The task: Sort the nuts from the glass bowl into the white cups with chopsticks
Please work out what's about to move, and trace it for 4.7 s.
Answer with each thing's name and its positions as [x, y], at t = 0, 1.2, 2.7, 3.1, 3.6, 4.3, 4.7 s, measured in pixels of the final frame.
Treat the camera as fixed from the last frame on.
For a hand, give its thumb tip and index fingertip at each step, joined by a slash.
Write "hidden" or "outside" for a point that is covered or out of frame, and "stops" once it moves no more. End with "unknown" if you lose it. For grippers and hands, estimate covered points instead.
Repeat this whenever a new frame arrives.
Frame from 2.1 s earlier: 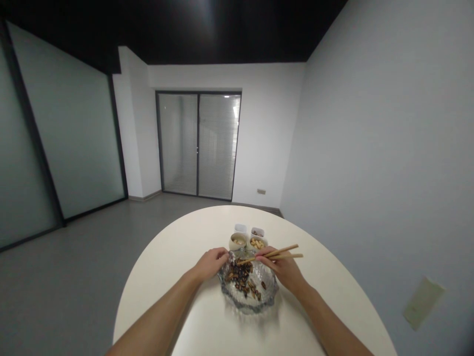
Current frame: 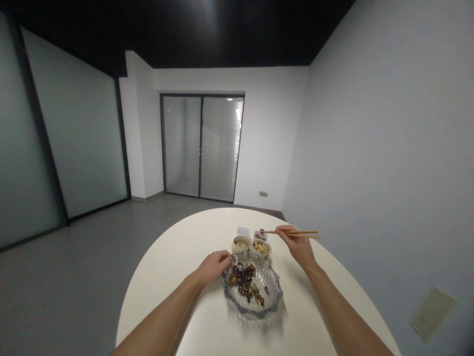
pair of wooden chopsticks: [291, 232] [290, 264] [264, 269] [266, 268] [265, 269] [275, 265] [289, 255]
right hand: [278, 230]/[276, 230] [278, 265]/[279, 269] [254, 269]/[253, 269] [254, 268]/[253, 269] [254, 269]/[254, 269] [262, 264]/[260, 263] [273, 255]/[271, 253]

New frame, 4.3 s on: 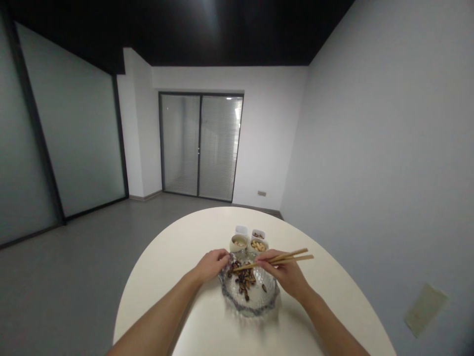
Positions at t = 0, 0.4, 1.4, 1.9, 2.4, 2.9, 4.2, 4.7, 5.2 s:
pair of wooden chopsticks: [271, 262] [285, 252] [293, 241] [265, 256] [259, 259] [266, 257] [293, 243] [277, 252] [273, 253]
right hand: [258, 261]/[257, 260] [269, 252]/[268, 251] [279, 237]/[278, 237] [253, 255]/[253, 255] [250, 258]/[249, 258] [254, 255]/[252, 256] [279, 237]/[277, 238] [265, 253]/[265, 254] [261, 254]/[261, 255]

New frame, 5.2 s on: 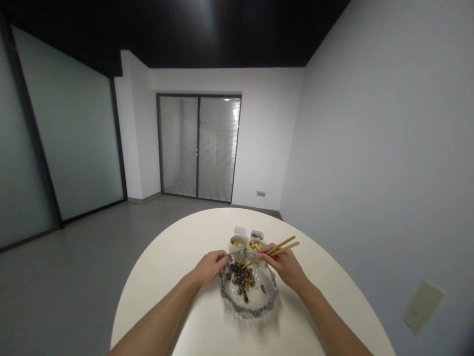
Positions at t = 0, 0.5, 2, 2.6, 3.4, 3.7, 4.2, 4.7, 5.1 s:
pair of wooden chopsticks: [270, 253] [273, 253] [275, 251] [277, 238] [269, 253] [262, 259] [263, 259] [282, 254] [286, 247]
right hand: [258, 254]/[259, 256] [260, 254]/[259, 254] [261, 250]/[260, 250] [267, 235]/[265, 235] [257, 253]/[257, 254] [250, 259]/[250, 262] [251, 260]/[250, 258] [264, 250]/[262, 248] [274, 241]/[271, 239]

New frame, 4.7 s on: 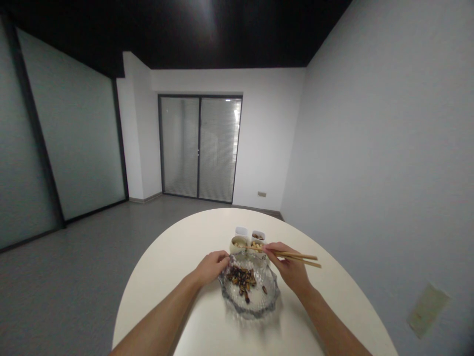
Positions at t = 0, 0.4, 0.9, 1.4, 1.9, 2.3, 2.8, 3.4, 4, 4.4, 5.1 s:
pair of wooden chopsticks: [284, 255] [288, 248] [290, 246] [270, 257] [262, 259] [261, 260] [261, 260] [267, 260] [265, 228] [263, 229] [272, 256]
right hand: [266, 252]/[264, 250] [276, 242]/[273, 240] [276, 241]/[274, 237] [257, 258]/[257, 257] [251, 259]/[251, 260] [248, 260]/[249, 259] [248, 261]/[249, 255] [253, 260]/[252, 256] [253, 227]/[253, 226] [253, 228]/[253, 230] [257, 256]/[259, 257]

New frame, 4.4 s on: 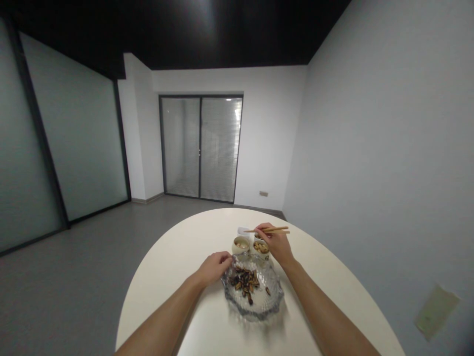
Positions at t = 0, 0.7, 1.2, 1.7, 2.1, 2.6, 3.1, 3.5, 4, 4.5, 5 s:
pair of wooden chopsticks: [267, 230] [276, 258] [268, 263] [266, 263] [264, 264] [266, 262] [267, 262] [279, 252] [265, 223] [268, 228] [277, 257]
right hand: [256, 229]/[256, 231] [261, 258]/[262, 259] [255, 264]/[255, 267] [253, 262]/[254, 266] [252, 262]/[254, 264] [253, 261]/[254, 265] [254, 262]/[255, 264] [262, 247]/[263, 249] [255, 221]/[256, 224] [258, 225]/[259, 228] [265, 256]/[266, 259]

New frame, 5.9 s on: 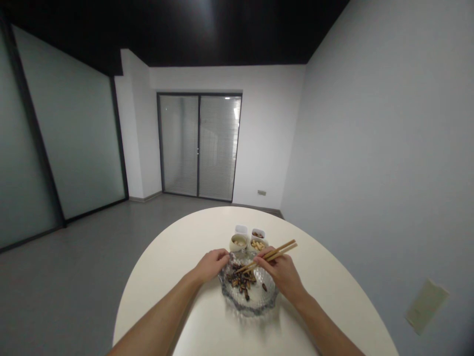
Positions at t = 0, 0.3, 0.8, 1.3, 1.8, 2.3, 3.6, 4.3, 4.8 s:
pair of wooden chopsticks: [267, 257] [267, 259] [267, 258] [269, 258] [265, 259] [267, 259] [259, 224] [275, 248] [271, 252]
scalloped glass bowl: [249, 283] [249, 283] [249, 283] [249, 283] [249, 283] [249, 283] [249, 283] [240, 297] [234, 310]
left hand: [230, 256]/[230, 264] [230, 256]/[230, 263] [229, 256]/[230, 263] [229, 257]/[230, 264] [230, 256]/[230, 263] [229, 256]/[230, 264] [228, 256]/[229, 262] [223, 269]/[226, 269] [223, 274]/[226, 274]
right hand: [255, 256]/[256, 260] [253, 259]/[256, 262] [254, 258]/[256, 260] [255, 257]/[257, 259] [253, 259]/[255, 261] [255, 259]/[255, 261] [249, 223]/[249, 225] [264, 246]/[263, 248] [260, 251]/[258, 255]

